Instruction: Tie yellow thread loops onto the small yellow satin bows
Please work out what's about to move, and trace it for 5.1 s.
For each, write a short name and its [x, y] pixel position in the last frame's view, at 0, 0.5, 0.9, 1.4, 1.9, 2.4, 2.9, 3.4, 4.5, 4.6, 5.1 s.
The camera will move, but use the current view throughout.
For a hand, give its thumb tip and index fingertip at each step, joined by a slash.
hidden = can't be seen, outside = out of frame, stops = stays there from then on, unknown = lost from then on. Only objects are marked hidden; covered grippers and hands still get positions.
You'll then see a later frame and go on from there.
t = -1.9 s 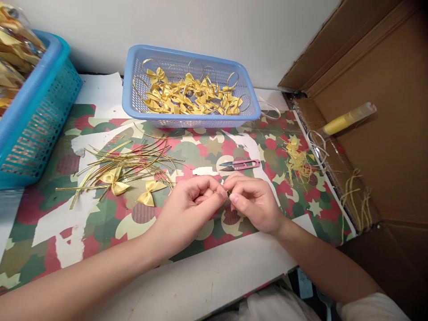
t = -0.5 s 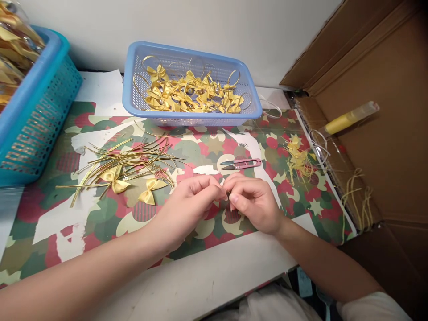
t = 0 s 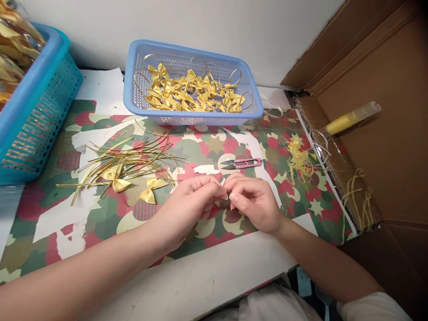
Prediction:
left hand: [224, 192]/[210, 203] [226, 192]/[210, 202] [225, 192]/[210, 202] [225, 192]/[211, 202] [223, 192]/[210, 202] [225, 191]/[211, 202] [226, 192]/[211, 202] [222, 189]/[215, 203] [232, 189]/[225, 201] [232, 187]/[226, 199] [236, 185]/[233, 197]

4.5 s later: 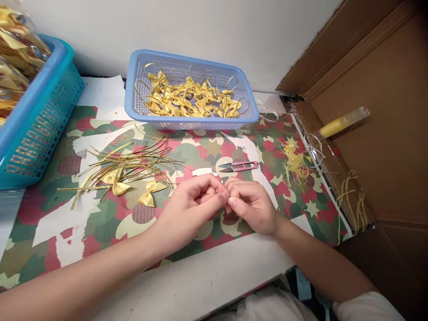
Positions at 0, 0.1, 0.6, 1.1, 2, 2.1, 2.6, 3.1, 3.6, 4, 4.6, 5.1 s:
long yellow thread: hidden hidden [218, 209] [191, 236] [171, 226] [167, 227] [85, 243] [112, 228] [117, 229] [122, 234] [110, 240] [100, 240]
left hand: [229, 191]/[222, 203] [229, 189]/[223, 201] [232, 187]/[229, 199] [210, 157]/[207, 162] outside outside outside outside outside outside outside unknown
right hand: [228, 200]/[241, 215] [229, 199]/[240, 215] [227, 200]/[238, 215] [226, 204]/[237, 219] [218, 221]/[234, 222] [218, 223]/[234, 221] [228, 205]/[238, 214] [231, 193]/[240, 203] [233, 190]/[243, 199] [232, 188]/[241, 199] stops

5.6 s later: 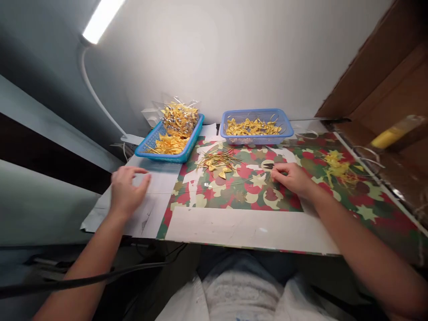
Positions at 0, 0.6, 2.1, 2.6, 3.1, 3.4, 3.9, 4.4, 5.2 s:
long yellow thread: [214, 187] [268, 175] [257, 167] [250, 167] [202, 164] [191, 170] [243, 230] [272, 154] [252, 151]
left hand: [149, 176]/[146, 177] [268, 171]/[266, 172] [254, 161]/[244, 167] [233, 166]/[227, 174] [143, 162]/[128, 173] [105, 163]/[94, 174] [157, 174]/[150, 177] [274, 154]/[272, 158] [263, 144]/[248, 160]
right hand: [272, 173]/[278, 182] [274, 173]/[280, 181] [274, 165]/[276, 173] [279, 163]/[288, 172] [276, 166]/[288, 176] [275, 167]/[287, 177] [276, 165]/[280, 175] [268, 154]/[283, 162] [252, 147]/[249, 148]

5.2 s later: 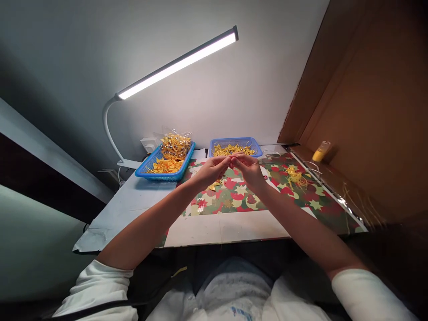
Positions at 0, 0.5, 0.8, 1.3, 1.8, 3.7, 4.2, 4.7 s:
long yellow thread: [231, 162] [259, 135] [253, 148] [247, 158] [254, 162] [283, 166] [289, 146] [287, 151]
thin sewing needle: hidden hidden hidden [324, 102] [319, 114] [327, 112] [324, 93] [323, 101]
left hand: [235, 157]/[229, 169] [189, 175]/[180, 186] [175, 191]/[166, 199] [156, 199]/[145, 209] [137, 202]/[130, 210] [180, 204]/[182, 201] [258, 183]/[260, 171] [253, 181]/[250, 185]
right hand: [230, 159]/[230, 161] [322, 88]/[323, 92] [321, 100]/[325, 100] [315, 111]/[318, 110] [313, 118]/[317, 121] [319, 120]/[323, 119] [316, 89]/[320, 103] [315, 96]/[320, 109]

